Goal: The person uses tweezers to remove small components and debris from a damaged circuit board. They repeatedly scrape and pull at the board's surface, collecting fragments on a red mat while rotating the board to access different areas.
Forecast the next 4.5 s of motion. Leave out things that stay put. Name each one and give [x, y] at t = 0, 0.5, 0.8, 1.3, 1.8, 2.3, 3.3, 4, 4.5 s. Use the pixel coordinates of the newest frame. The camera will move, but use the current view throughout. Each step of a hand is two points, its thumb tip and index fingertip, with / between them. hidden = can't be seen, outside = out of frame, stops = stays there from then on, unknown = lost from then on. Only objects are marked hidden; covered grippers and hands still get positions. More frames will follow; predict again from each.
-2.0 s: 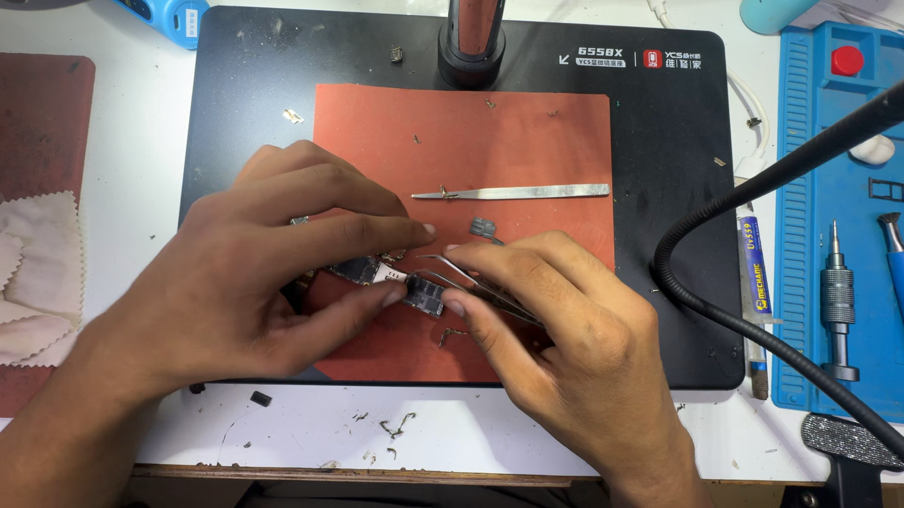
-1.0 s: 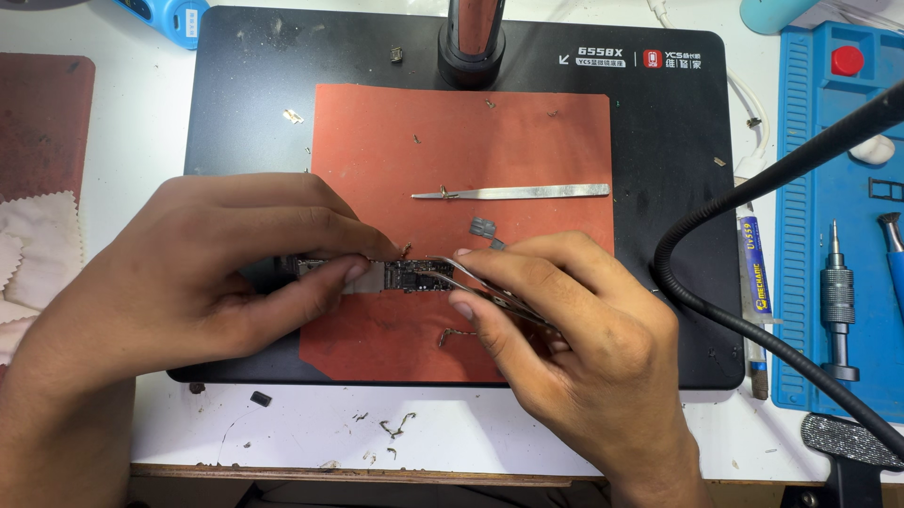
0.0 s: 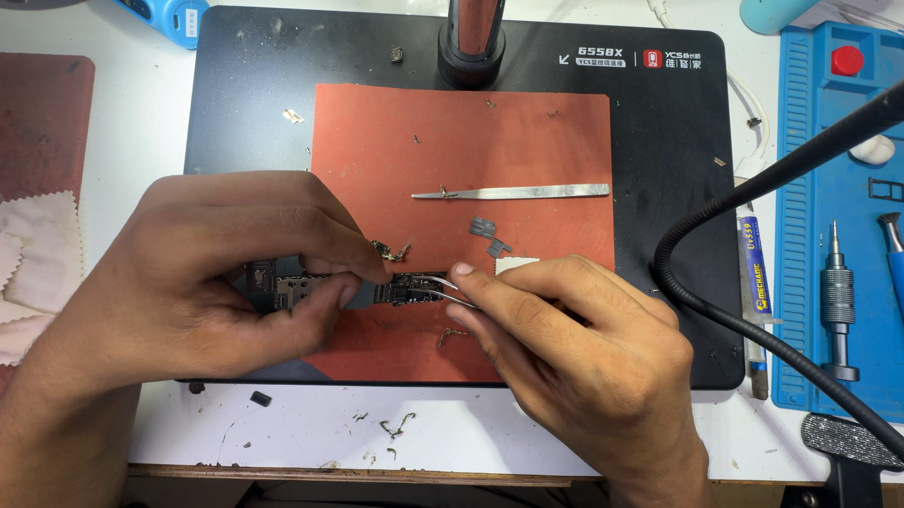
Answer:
phone circuit board: [353, 288] [355, 282] [352, 249] [352, 244] [348, 270] [368, 291] [359, 217] [371, 230] [351, 186]
curved tweezers: [469, 299] [459, 295] [454, 296] [465, 312] [454, 370] [448, 427] [525, 314] [466, 314] [421, 394]
left hand: [339, 292]/[366, 268] [332, 273]/[344, 257] [345, 239]/[334, 188] [343, 249]/[342, 222] [338, 264]/[329, 241] [345, 265]/[366, 255] [354, 191]/[356, 191] [369, 208]/[368, 201] [338, 159]/[351, 150]
right hand: [455, 312]/[461, 270] [453, 307]/[471, 280] [449, 301]/[466, 286] [457, 322]/[479, 322] [463, 383]/[476, 388] [452, 454]/[468, 425] [486, 307]/[506, 265] [447, 311]/[459, 286] [417, 415]/[442, 402]

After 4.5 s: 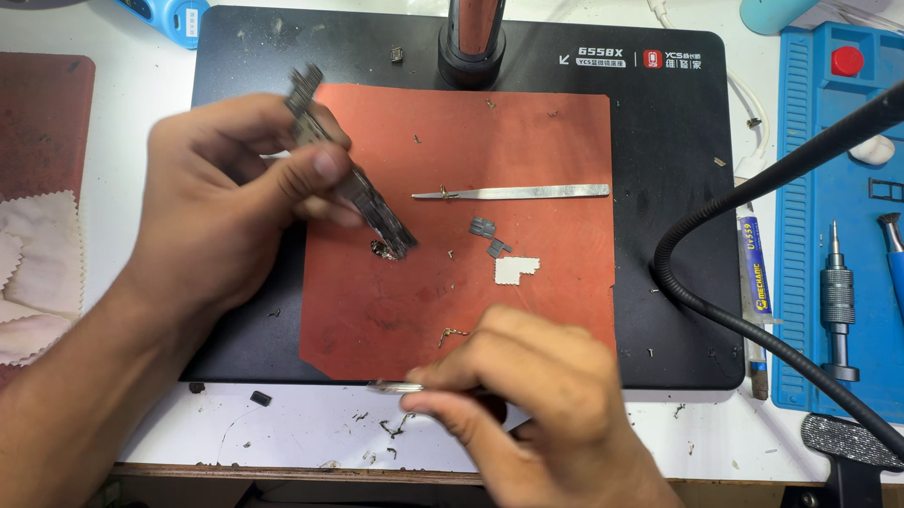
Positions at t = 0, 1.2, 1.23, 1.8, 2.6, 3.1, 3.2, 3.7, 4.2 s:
phone circuit board: [350, 181] [356, 208] [356, 208] [350, 204] [353, 216] [357, 224] [358, 225] [360, 231] [353, 227]
curved tweezers: [421, 388] [456, 309] [453, 309] [436, 319] [444, 300] [447, 294] [447, 292] [451, 283] [453, 275]
left hand: [338, 153]/[350, 145] [344, 175]/[350, 179] [344, 176]/[350, 179] [335, 166]/[343, 179] [346, 191]/[343, 195] [353, 204]/[337, 206] [355, 204]/[337, 204] [357, 209]/[342, 202] [364, 221]/[346, 214]
right hand: [417, 409]/[442, 396] [444, 311]/[461, 289] [443, 314]/[461, 290] [432, 337]/[451, 287] [443, 317]/[455, 273] [438, 303]/[452, 263] [442, 301]/[456, 265] [445, 294]/[462, 259] [448, 290]/[461, 263]

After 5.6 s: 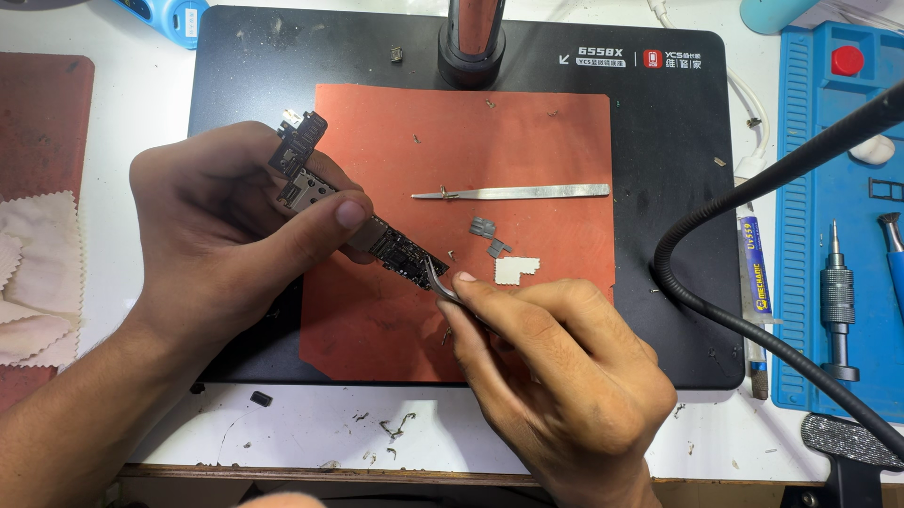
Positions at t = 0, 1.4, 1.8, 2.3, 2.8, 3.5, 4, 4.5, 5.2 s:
phone circuit board: [362, 229] [363, 238] [366, 240] [369, 237] [365, 231] [356, 215] [348, 199] [331, 174] [359, 214]
curved tweezers: [466, 305] [487, 309] [487, 309] [494, 312] [498, 314] [488, 319] [488, 310] [467, 326] [455, 305]
left hand: [353, 205]/[340, 203] [353, 229]/[337, 221] [357, 231]/[338, 223] [363, 227]/[342, 221] [359, 213]/[337, 214] [338, 180]/[350, 178] [327, 158]/[339, 160] [304, 133]/[316, 146] [342, 180]/[348, 175]
right hand: [450, 302]/[469, 274] [461, 302]/[477, 281] [463, 299]/[478, 281] [468, 293]/[485, 283] [477, 293]/[495, 283] [470, 315]/[489, 289] [457, 311]/[473, 281] [436, 329]/[452, 285] [457, 318]/[460, 277]

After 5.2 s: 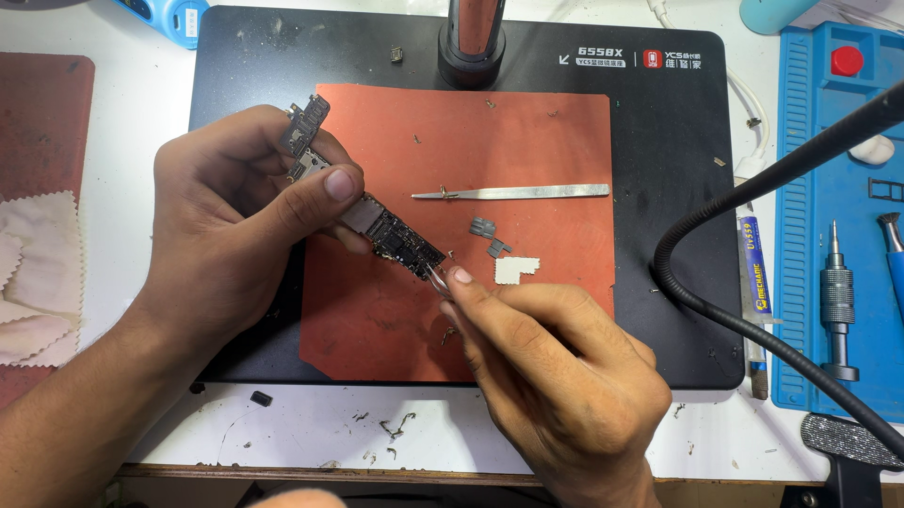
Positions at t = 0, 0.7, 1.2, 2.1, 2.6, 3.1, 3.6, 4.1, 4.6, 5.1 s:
curved tweezers: [455, 301] [452, 299] [447, 298] [454, 289] [452, 292] [448, 293] [444, 305] [461, 308] [474, 318] [481, 320]
left hand: [342, 176]/[348, 172] [344, 171]/[352, 171] [347, 175]/[355, 178] [355, 183]/[361, 176] stops
right hand: [456, 314]/[460, 272] [448, 315]/[460, 271] [450, 313]/[457, 269] [458, 308]/[466, 270] [456, 313]/[464, 272] [460, 303]/[460, 272] [453, 315]/[457, 284] [458, 308]/[470, 278] [454, 317]/[474, 284] [461, 316]/[476, 284]

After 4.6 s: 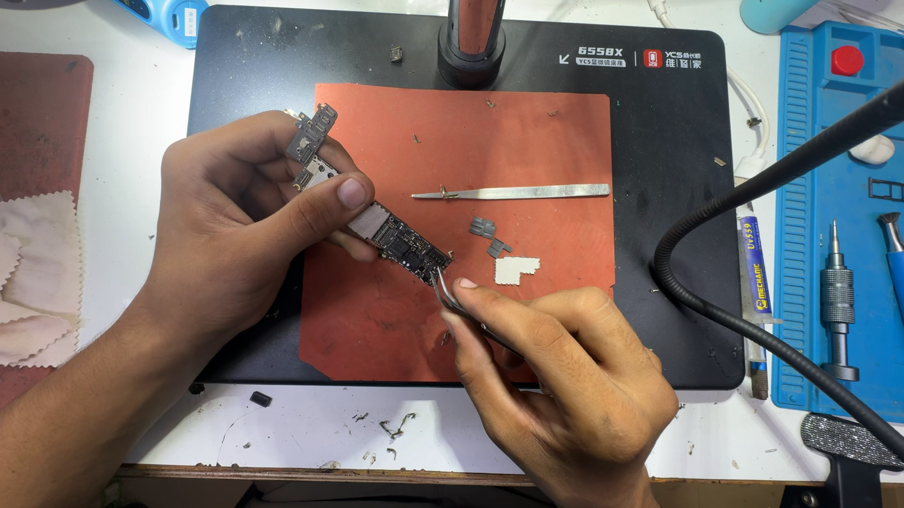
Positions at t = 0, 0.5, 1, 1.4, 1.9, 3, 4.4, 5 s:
phone circuit board: [364, 217] [364, 218] [364, 220] [363, 219] [366, 221] [366, 209] [374, 240] [381, 240]
curved tweezers: [473, 319] [480, 321] [481, 323] [482, 323] [482, 324] [434, 343] [471, 297] [460, 306]
left hand: [358, 187]/[359, 182] [358, 185]/[356, 181] [359, 188]/[357, 184] [358, 185]/[360, 178] [359, 189]/[358, 181] [353, 181]/[358, 173] [333, 166]/[371, 211] [346, 175]/[390, 158]
right hand: [453, 317]/[472, 285] [460, 316]/[475, 285] [460, 317]/[479, 285] [461, 316]/[481, 285] [461, 316]/[480, 285] [431, 345]/[444, 306] [471, 315]/[495, 272] [437, 300]/[454, 260]

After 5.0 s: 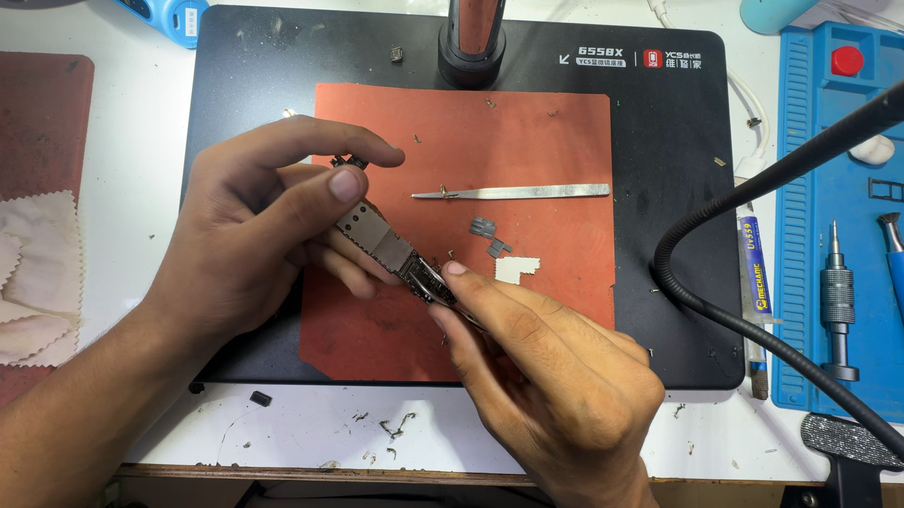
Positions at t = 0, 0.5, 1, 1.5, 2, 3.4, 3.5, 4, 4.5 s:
phone circuit board: [381, 243] [384, 242] [387, 250] [388, 252] [390, 256] [385, 263] stops
curved tweezers: [460, 309] [454, 309] [449, 310] [446, 312] [445, 316] [462, 345] [458, 349] [471, 342] [472, 345]
small silver shield plate: [393, 254] [406, 254] [409, 261] [409, 265] [409, 267] [407, 271] [407, 271] [501, 253] [501, 253]
left hand: [346, 177]/[390, 160] [373, 195]/[383, 204] [380, 208]/[382, 219] [385, 211]/[385, 220] [388, 224]/[381, 228] [380, 231]/[368, 249] [379, 229]/[366, 247] [380, 228]/[371, 237] [382, 230]/[370, 239]
right hand: [438, 302]/[455, 263] [438, 312]/[456, 277] [436, 304]/[449, 277] [434, 312]/[447, 281] [434, 319]/[442, 285] [428, 334]/[443, 310] [423, 329]/[441, 309] [430, 325]/[445, 293] [428, 345]/[432, 292]

